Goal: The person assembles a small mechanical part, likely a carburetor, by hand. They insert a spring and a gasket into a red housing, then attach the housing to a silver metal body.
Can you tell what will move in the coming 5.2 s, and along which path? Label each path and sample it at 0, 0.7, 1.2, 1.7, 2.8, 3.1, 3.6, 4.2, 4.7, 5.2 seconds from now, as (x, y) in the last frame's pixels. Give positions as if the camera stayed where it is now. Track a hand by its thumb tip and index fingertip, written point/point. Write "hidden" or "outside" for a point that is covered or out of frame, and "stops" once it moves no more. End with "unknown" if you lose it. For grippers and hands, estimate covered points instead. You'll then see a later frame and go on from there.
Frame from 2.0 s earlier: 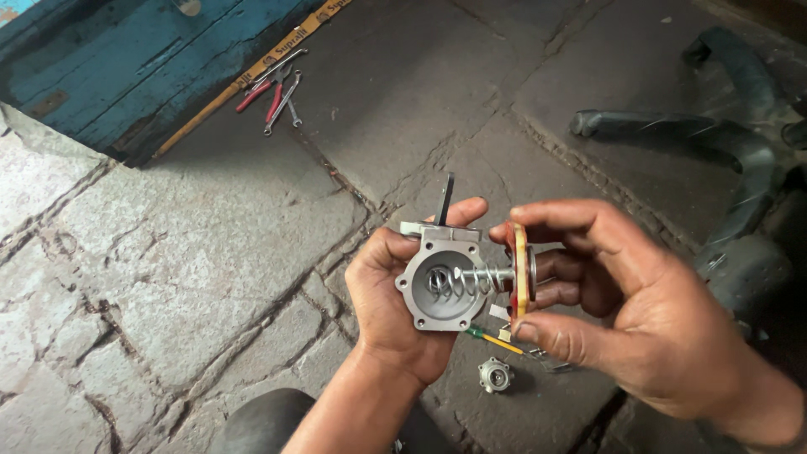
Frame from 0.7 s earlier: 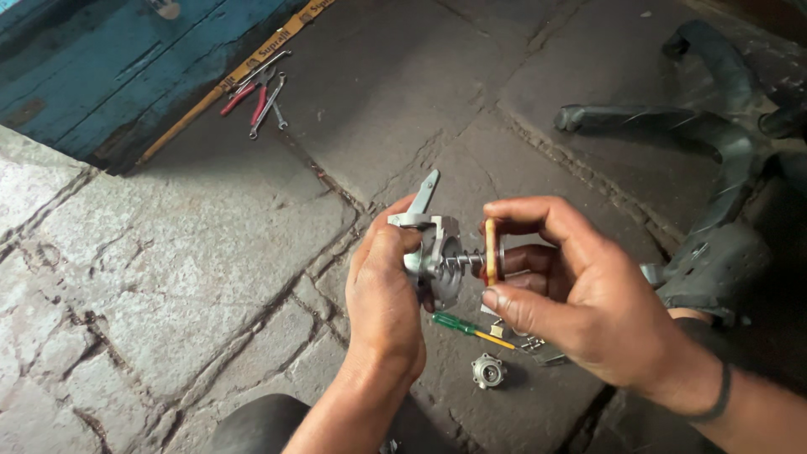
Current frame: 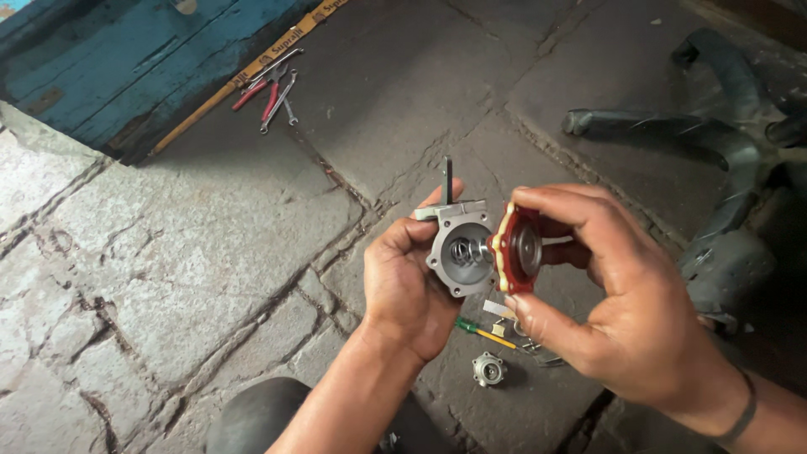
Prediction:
silver metal pump body with lever: (459, 250) (463, 249) (447, 238) (441, 240) (438, 229) (437, 231) (449, 229) (461, 227) (467, 230) (466, 231)
red diaphragm with spring: (517, 248) (527, 247) (538, 232) (663, 158) (650, 170) (640, 176) (593, 197) (545, 226) (520, 227) (514, 230)
left hand: (427, 226)/(459, 183) (426, 224)/(454, 176) (407, 217)/(430, 173) (414, 213)/(463, 162) (407, 207)/(441, 156) (408, 208)/(441, 157) (413, 204)/(443, 160) (430, 204)/(442, 169) (433, 209)/(446, 169) (434, 211)/(446, 169)
right hand: (517, 300)/(522, 197) (553, 258)/(525, 219) (585, 214)/(519, 213) (739, 133)/(628, 146) (725, 159)/(620, 149) (714, 170)/(611, 155) (657, 196)/(583, 162) (581, 236)/(542, 206) (528, 277)/(546, 216) (518, 282)/(540, 223)

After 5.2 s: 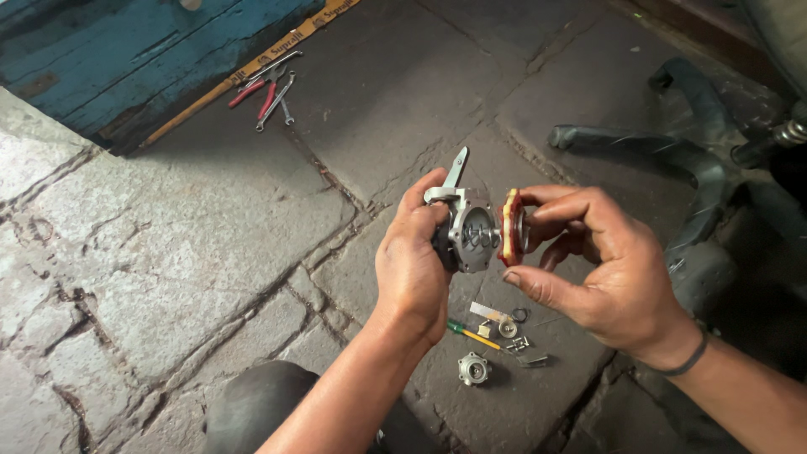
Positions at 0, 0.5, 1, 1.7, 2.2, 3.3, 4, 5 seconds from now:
silver metal pump body with lever: (464, 231) (464, 233) (465, 236) (452, 222) (453, 220) (475, 249) (475, 253) (479, 265)
red diaphragm with spring: (513, 228) (509, 230) (509, 231) (502, 216) (499, 223) (507, 271) (507, 273) (502, 283)
left hand: (435, 210)/(445, 171) (438, 212)/(446, 173) (457, 221)/(451, 176) (514, 236)/(453, 177) (511, 244)/(449, 173) (520, 295)/(470, 193) (522, 298)/(470, 201) (531, 306)/(473, 212)
right hand: (516, 278)/(539, 222) (515, 278)/(528, 227) (515, 278)/(528, 231) (505, 274)/(519, 229) (515, 256)/(518, 231) (527, 280)/(525, 253) (524, 277)/(523, 264) (514, 283)/(512, 274)

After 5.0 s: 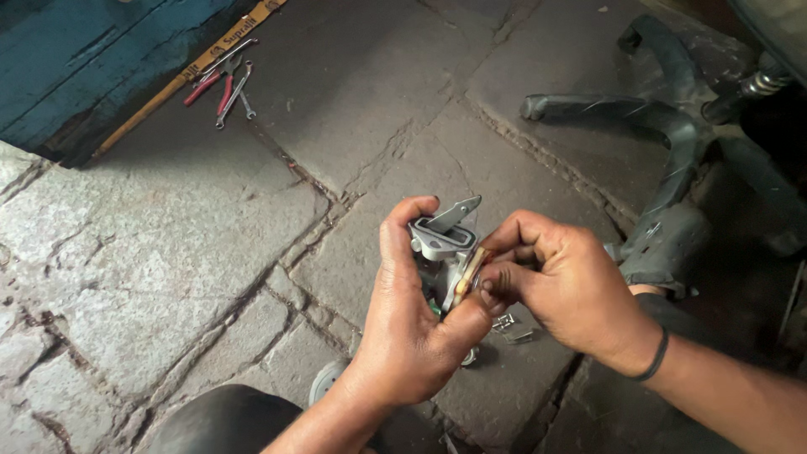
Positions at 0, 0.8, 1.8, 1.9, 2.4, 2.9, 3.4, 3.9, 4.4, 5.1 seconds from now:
silver metal pump body with lever: (441, 259) (414, 239) stops
red diaphragm with spring: (470, 274) (450, 246) (444, 245) (445, 245) (445, 258) (446, 259) (434, 266) stops
left hand: (498, 297)/(432, 202) (463, 267)/(399, 187) (459, 261)/(393, 190) (464, 262)/(396, 189) (390, 230)/(384, 196) (387, 229)/(382, 201) (394, 232)/(388, 206) (400, 228)/(394, 206) (402, 229)/(396, 210) (399, 234)/(389, 213)
right hand: (484, 271)/(482, 261) (469, 260)/(469, 213) (468, 275)/(471, 241) (472, 273)/(471, 239) (458, 279)/(471, 231) (465, 280)/(465, 232) (443, 294)/(449, 248) (437, 299)/(450, 257) (440, 297)/(450, 256) (445, 295)/(449, 259)

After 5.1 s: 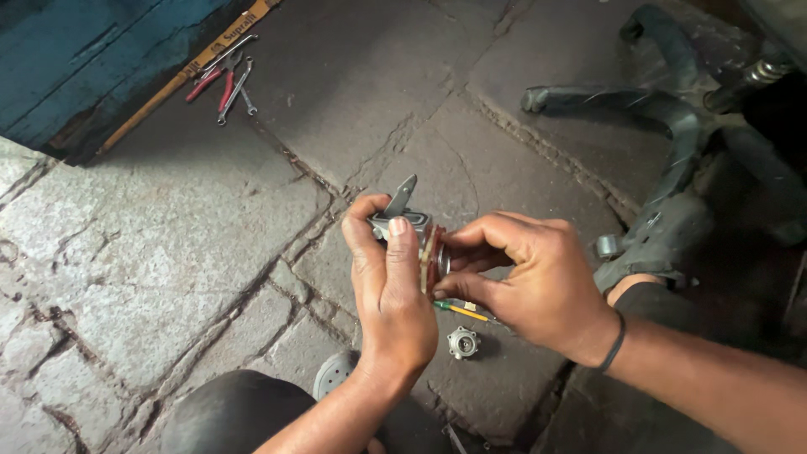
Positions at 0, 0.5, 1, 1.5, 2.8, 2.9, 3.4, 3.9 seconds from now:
red diaphragm with spring: (434, 259) (431, 258) (422, 258) (432, 254) (441, 248) (441, 249) (444, 245) (436, 239)
left hand: (399, 224)/(389, 203) (401, 227)/(391, 206) (392, 231)/(376, 207) (450, 249)/(395, 206) (397, 218)/(389, 188) (397, 216)/(392, 189) (386, 204)/(403, 195) (376, 198)/(396, 188)
right hand: (445, 285)/(449, 248) (438, 275)/(441, 253) (432, 271)/(424, 246) (441, 271)/(464, 258) (448, 261)/(450, 221) (449, 298)/(454, 195) (437, 299)/(445, 190) (441, 283)/(457, 200)

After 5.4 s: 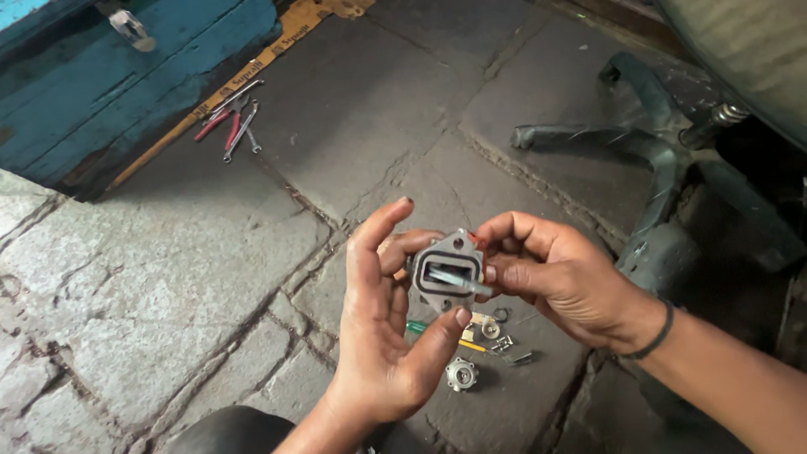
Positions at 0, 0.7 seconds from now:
left hand: (460, 317)/(401, 205) (468, 289)/(415, 213)
right hand: (497, 267)/(479, 242) (511, 267)/(462, 239)

